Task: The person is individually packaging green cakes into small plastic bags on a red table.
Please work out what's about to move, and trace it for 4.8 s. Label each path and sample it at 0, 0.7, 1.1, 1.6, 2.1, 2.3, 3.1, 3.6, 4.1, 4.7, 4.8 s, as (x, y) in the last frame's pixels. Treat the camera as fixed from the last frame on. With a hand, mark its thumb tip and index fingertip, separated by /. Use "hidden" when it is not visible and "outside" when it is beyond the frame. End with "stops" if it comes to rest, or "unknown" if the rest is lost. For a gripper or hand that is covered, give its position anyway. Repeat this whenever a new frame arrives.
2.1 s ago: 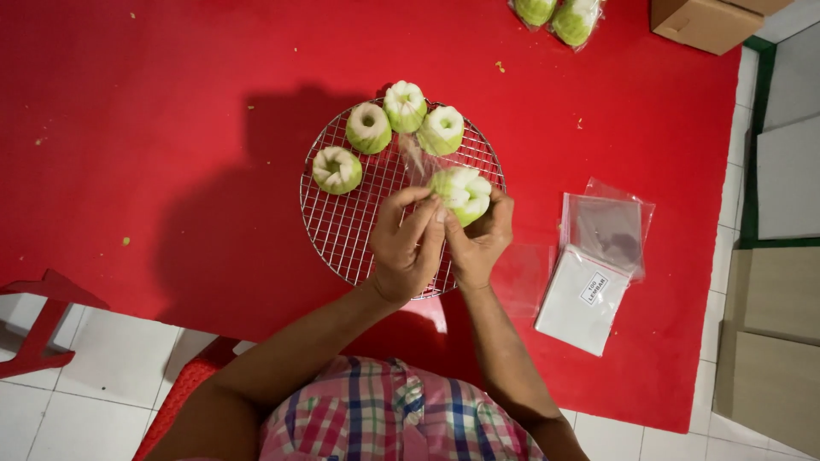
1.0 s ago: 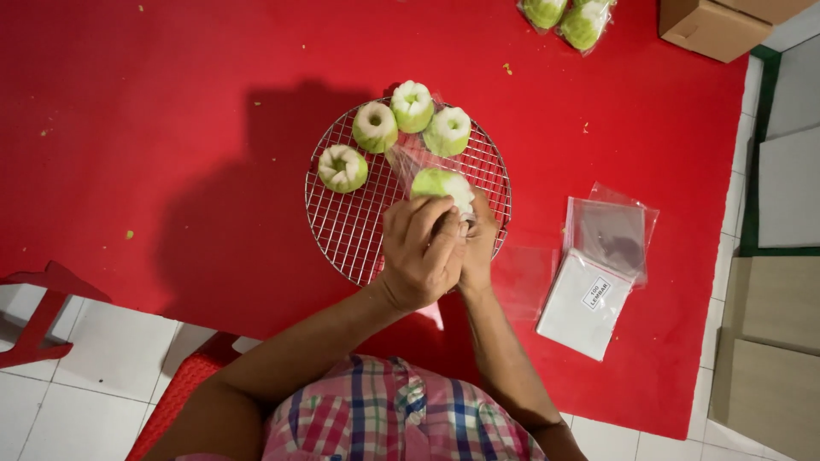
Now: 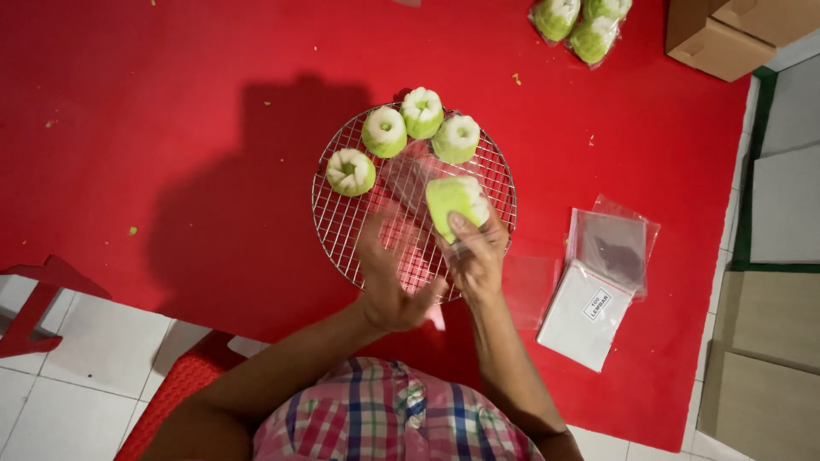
green and white cake: (456, 206) (449, 194) (425, 211) (412, 200) (432, 211) (428, 220) (438, 185) (429, 193) (456, 203) stops
clear plastic bag: (423, 183) (420, 174) (423, 221) (407, 204) (436, 215) (432, 222) (434, 189) (423, 172) (452, 206) (444, 197) (448, 197)
left hand: (450, 250)/(434, 226) (428, 232)/(428, 191) (334, 187)/(374, 176) (344, 152)/(402, 158) (421, 179)/(436, 173) (415, 172)/(433, 168) (473, 254)/(418, 165) (448, 230)/(453, 196) (391, 190)/(414, 164) (410, 188)/(421, 174) (413, 190)/(424, 180)
right hand: (454, 216)/(456, 190) (434, 223)/(447, 190) (411, 238)/(446, 185) (410, 237)/(445, 190) (423, 250)/(456, 184) (418, 257)/(449, 194) (423, 211)/(461, 179) (425, 215)/(446, 189) (460, 228)/(467, 194) (462, 233)/(438, 192) (474, 235)/(440, 199)

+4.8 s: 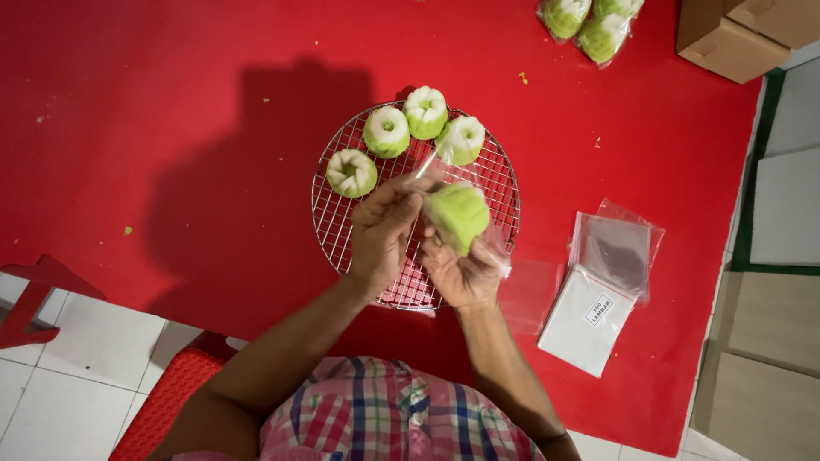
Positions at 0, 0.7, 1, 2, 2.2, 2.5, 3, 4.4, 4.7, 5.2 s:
green and white cake: (457, 215) (459, 225) (456, 214) (418, 198) (423, 191) (421, 201) (423, 199) (424, 191) (423, 194) (436, 214)
clear plastic bag: (454, 205) (456, 215) (449, 208) (417, 179) (421, 174) (420, 180) (422, 178) (424, 184) (422, 184) (443, 215)
left hand: (418, 198)/(429, 188) (414, 211)/(420, 220) (393, 202)/(367, 169) (419, 233)/(419, 214) (429, 242)/(425, 215) (432, 264)/(417, 210) (432, 220)/(405, 178) (423, 226)/(422, 226) (435, 244)/(433, 245) (398, 181)/(418, 171)
right hand: (478, 243)/(444, 205) (497, 244)/(442, 214) (454, 248)/(470, 193) (417, 216)/(437, 184) (417, 205)/(437, 179) (424, 232)/(440, 191) (443, 227)/(435, 200) (413, 212)/(443, 190) (413, 209)/(440, 185) (442, 238)/(457, 195)

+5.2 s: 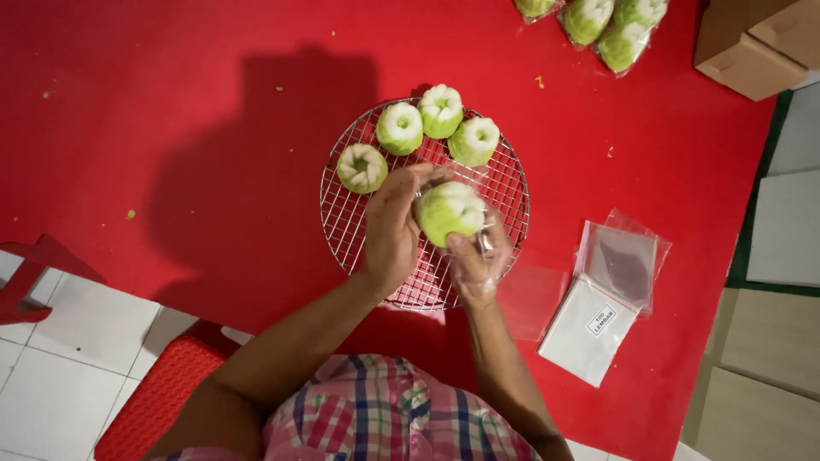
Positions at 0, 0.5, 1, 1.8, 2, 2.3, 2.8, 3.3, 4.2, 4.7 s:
green and white cake: (450, 214) (471, 218) (430, 192) (432, 189) (439, 185) (435, 189) (438, 193) (417, 187) (279, 10) (278, 3)
clear plastic bag: (456, 215) (476, 219) (426, 180) (430, 179) (439, 183) (438, 185) (447, 195) (424, 198) (281, 15) (284, 17)
left hand: (413, 177)/(434, 169) (416, 190)/(416, 178) (443, 237)/(441, 198) (449, 232)/(450, 238) (458, 238)/(459, 239) (471, 246)/(471, 233) (380, 168)/(392, 171) (377, 131)/(402, 141) outside outside
right hand: (453, 238)/(471, 195) (476, 244)/(486, 195) (423, 209)/(451, 178) (426, 213)/(451, 183) (437, 203)/(454, 177) (453, 210)/(454, 184) (451, 231)/(468, 194) (404, 213)/(440, 175) (301, 34)/(294, 36) (487, 73)/(484, 73)

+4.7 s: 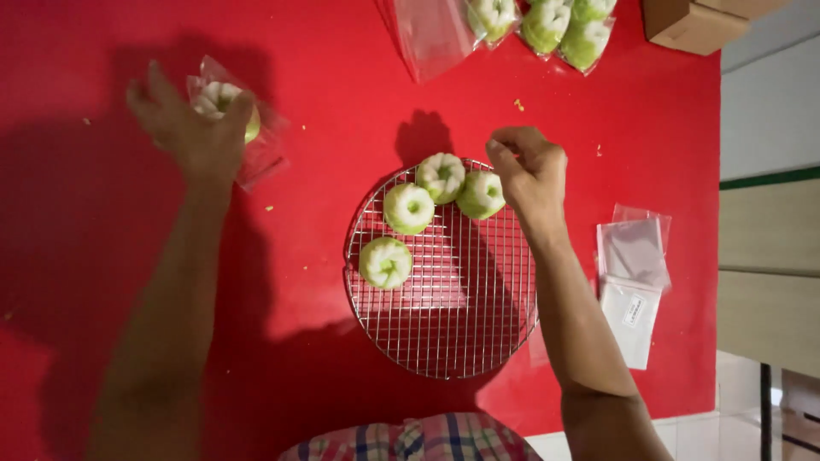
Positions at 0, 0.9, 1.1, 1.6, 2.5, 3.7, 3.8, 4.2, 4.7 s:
clear plastic bag: (433, 36) (495, 54) (556, 204) (609, 282) (672, 370) (606, 392) (580, 365) (551, 374) (495, 408)
left hand: (238, 93)/(155, 66) (393, 243)/(374, 214) (523, 273)/(469, 189) (591, 302)/(583, 318) (632, 363)/(622, 372) (547, 346)/(551, 316) (528, 353)/(528, 323) (498, 322)/(499, 324) (439, 330)/(407, 304)
right hand: (495, 147)/(489, 144) (503, 84)/(506, 89) (606, 223)/(607, 232) (726, 273)/(650, 254) (685, 347)/(723, 300) (593, 375)/(582, 385) (593, 351)/(569, 357) (542, 426)/(547, 386) (518, 440)/(499, 430)

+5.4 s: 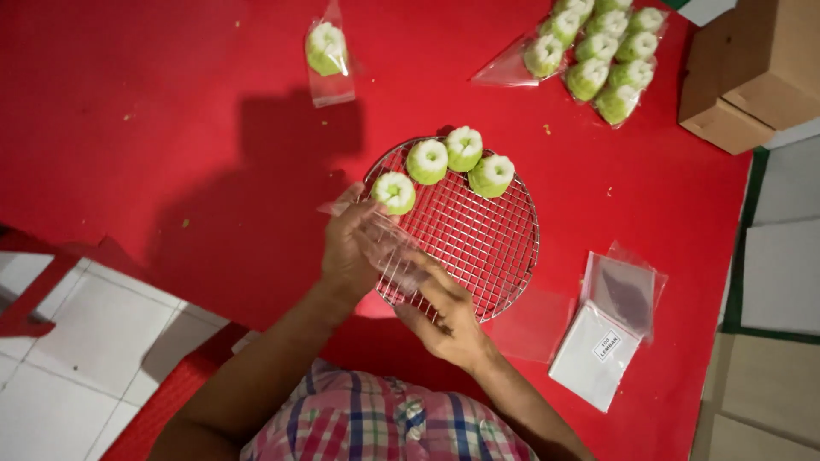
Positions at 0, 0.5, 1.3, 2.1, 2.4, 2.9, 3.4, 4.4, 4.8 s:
green and white cake: (393, 193) (393, 192) (470, 222) (542, 272) (543, 271) (541, 264) (535, 256) (513, 266) (504, 271)
clear plastic bag: (382, 241) (344, 192) (369, 168) (485, 216) (502, 213) (512, 199) (544, 195) (488, 212) (464, 247)
left hand: (377, 195)/(361, 185) (331, 147)/(329, 139) (345, 123)/(354, 95) (476, 178)/(492, 140) (504, 198)/(499, 142) (502, 186)/(500, 148) (528, 274)/(526, 195) (473, 235)/(485, 232) (446, 197)/(456, 204)
right hand: (393, 304)/(391, 275) (384, 222)/(421, 194) (444, 249)/(477, 225) (506, 289)/(552, 264) (506, 287)/(549, 263) (501, 281)/(554, 252) (512, 271)/(537, 257) (461, 266)/(474, 233) (455, 284)/(441, 271)

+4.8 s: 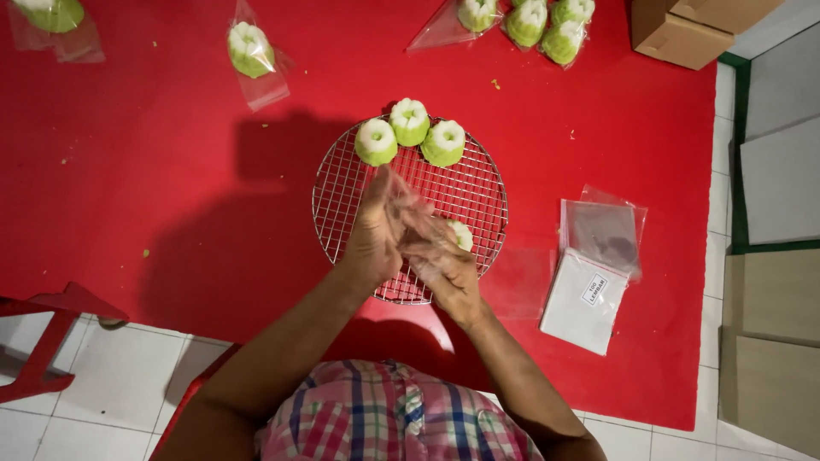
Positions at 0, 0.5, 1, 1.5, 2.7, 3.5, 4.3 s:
green and white cake: (457, 236) (457, 236) (447, 239) (490, 263) (449, 231) (479, 195) (466, 197)
clear plastic bag: (416, 220) (409, 220) (394, 206) (394, 201) (405, 177) (447, 154) (436, 175)
left hand: (386, 173)/(404, 179) (420, 185)/(399, 169) (364, 150)/(384, 151) (362, 160)/(376, 125) (430, 171)/(397, 133) (470, 229)/(448, 167) (449, 211)/(458, 176)
right hand: (412, 260)/(397, 249) (409, 266)/(395, 244) (434, 274)/(466, 221) (487, 293)/(494, 239) (427, 266)/(474, 214) (461, 212)/(500, 181) (451, 212)/(476, 182)

